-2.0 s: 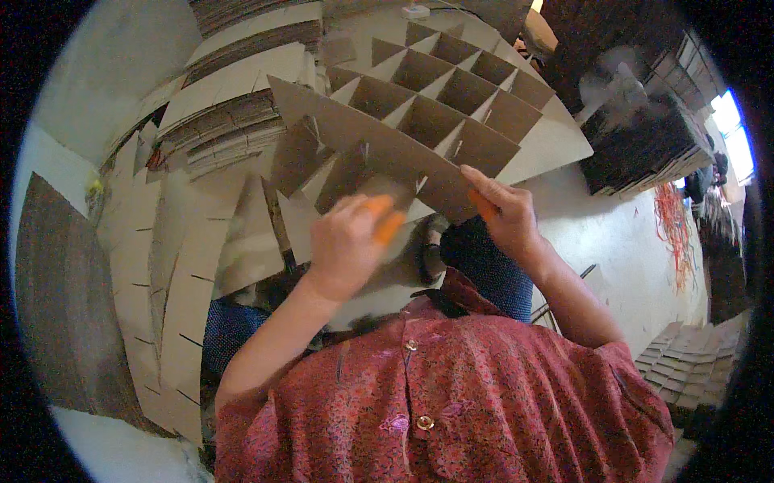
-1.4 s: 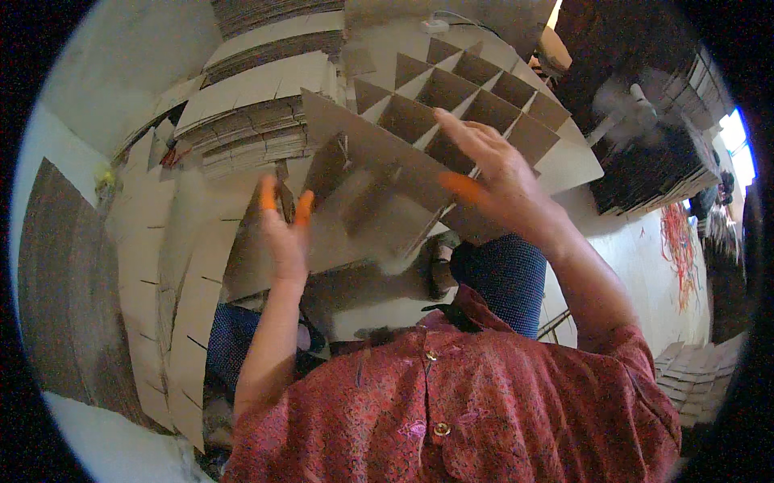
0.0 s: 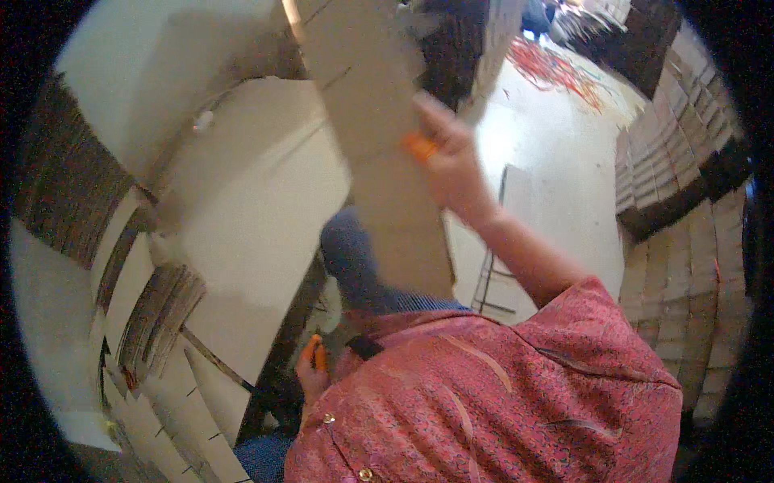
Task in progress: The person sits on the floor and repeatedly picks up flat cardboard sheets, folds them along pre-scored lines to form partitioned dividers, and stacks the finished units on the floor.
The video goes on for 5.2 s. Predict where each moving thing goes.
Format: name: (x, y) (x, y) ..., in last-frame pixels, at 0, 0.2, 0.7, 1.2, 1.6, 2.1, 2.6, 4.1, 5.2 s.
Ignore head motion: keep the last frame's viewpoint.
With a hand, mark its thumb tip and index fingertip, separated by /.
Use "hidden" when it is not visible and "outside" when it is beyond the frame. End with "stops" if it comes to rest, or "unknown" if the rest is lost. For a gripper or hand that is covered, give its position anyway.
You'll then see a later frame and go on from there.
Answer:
assembled cardboard grid divider: (381, 145) (525, 133) (529, 211) (534, 204) (481, 210) stops
short slotted cardboard strip: (134, 286) (134, 286) (134, 286) (134, 286) (134, 286) (134, 286) (142, 276) (238, 289) (244, 293)
long slotted cardboard strip: hidden hidden hidden hidden hidden hidden hidden (282, 416) (303, 376)
long slotted cardboard strip: hidden hidden hidden hidden hidden hidden hidden (163, 450) (205, 464)
right hand: (411, 139)/(412, 104) (532, 138)/(540, 110) (518, 260)/(520, 256) (518, 278)/(524, 264) (492, 277)/(497, 274) (443, 211)/(440, 204) (302, 246)/(292, 242) (280, 273)/(276, 268) (268, 292)/(248, 288)

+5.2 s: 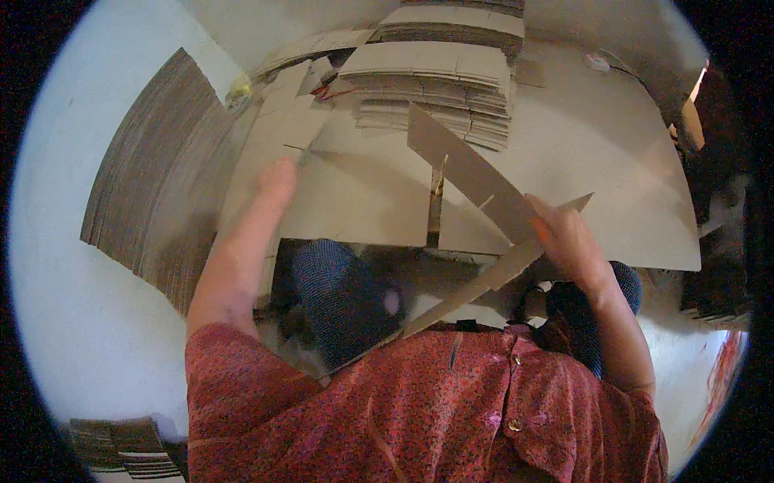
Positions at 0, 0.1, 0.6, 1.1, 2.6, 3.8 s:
short slotted cardboard strip: (476, 181) (486, 181) (500, 160) (523, 179) (528, 188) (604, 155)
long slotted cardboard strip: (466, 293) (469, 292) (454, 296) (470, 300) (479, 297) (539, 245)
long slotted cardboard strip: (273, 217) (283, 212) (349, 227) (435, 276) (458, 269) (528, 218)
long slotted cardboard strip: hidden hidden (271, 183) (271, 183) (413, 246) (536, 187)
left hand: (295, 169)/(289, 166) (294, 162)/(288, 160) (408, 161)/(407, 153) (488, 202)/(487, 196) (454, 174)/(450, 168) (466, 86)/(465, 67)
right hand: (540, 222)/(530, 198) (545, 224)/(534, 195) (557, 230)/(552, 190) (566, 229)/(554, 187) (576, 242)/(566, 205) (624, 163)/(619, 140)

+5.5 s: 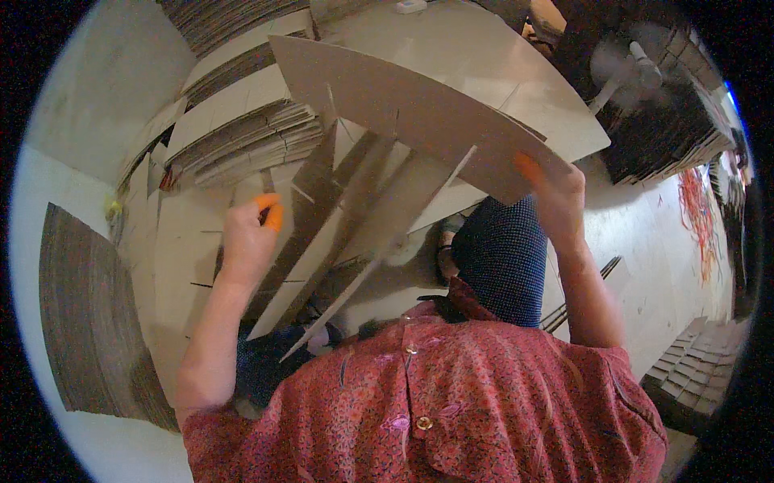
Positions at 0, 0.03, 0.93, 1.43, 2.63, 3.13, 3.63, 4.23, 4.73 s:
short slotted cardboard strip: hidden hidden (443, 112) (443, 112) (460, 142) (475, 132) stops
long slotted cardboard strip: (387, 248) (387, 248) (387, 248) (387, 248) (437, 278) (414, 350) stops
long slotted cardboard strip: (342, 226) (342, 226) (353, 227) (358, 224) (373, 244) (364, 268) (347, 312) (347, 312) (353, 279)
long slotted cardboard strip: (302, 215) (302, 215) (302, 215) (324, 222) (352, 242) (327, 257) (299, 274) stops
short slotted cardboard strip: (417, 111) (416, 115) (401, 136) (414, 148) (421, 191) hidden hidden (437, 184) (437, 184)
short slotted cardboard strip: (227, 109) (227, 109) (227, 109) (227, 109) (231, 139) (438, 223) (410, 212) (398, 215) (391, 220)
left hand: (278, 209)/(278, 199) (276, 209)/(276, 199) (365, 181)/(354, 170) (361, 151)/(347, 145) (240, 146)/(242, 137) (402, 257)/(427, 236) (276, 139)/(272, 125) (282, 169)/(269, 157) (370, 245)/(354, 234)
right hand: (520, 159)/(514, 152) (520, 163)/(514, 156) (484, 192)/(482, 183) (486, 208)/(488, 187) (472, 211)/(473, 181) (478, 197)/(463, 194) (511, 258)/(509, 242) (477, 250)/(472, 242) (474, 252)/(471, 245)

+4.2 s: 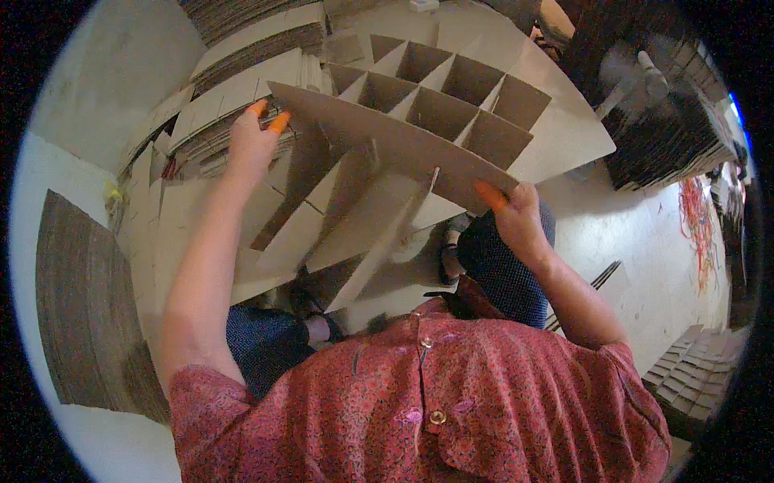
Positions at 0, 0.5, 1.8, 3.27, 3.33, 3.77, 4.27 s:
short slotted cardboard strip: (460, 75) (460, 75) (460, 75) (494, 66) (487, 61) (522, 71) (522, 71)
long slotted cardboard strip: (411, 211) (411, 211) (411, 211) (466, 155) (450, 155) (522, 159) (522, 159)
long slotted cardboard strip: (348, 181) (351, 192) (402, 166) (436, 137) (423, 138) (625, 157) (625, 157)
long slotted cardboard strip: (302, 167) (302, 167) (302, 167) (385, 116) (366, 121) (513, 102) (513, 102)
short slotted cardboard strip: (438, 114) (438, 114) (438, 114) (453, 95) (441, 90) (473, 98) (473, 98)
short slotted cardboard strip: (397, 142) (389, 144) (432, 148) (416, 134) (402, 127) (447, 134) (447, 134)
short slotted cardboard strip: (230, 94) (230, 94) (245, 87) (378, 184) (352, 180) (374, 184) hidden
short slotted cardboard strip: hidden hidden (279, 82) (279, 82) (279, 82) (245, 74) (444, 158)
left hand: (285, 117)/(273, 108) (368, 186)/(353, 179) (266, 76)/(267, 65) (252, 113)/(243, 99) (251, 109)/(245, 98) (230, 99)/(230, 85) (306, 189)/(291, 144)
right hand: (476, 188)/(471, 183) (473, 194)/(470, 189) (528, 141)/(527, 113) (435, 206)/(432, 192) (426, 202)/(425, 191) (446, 195)/(466, 162) (428, 189)/(414, 183)

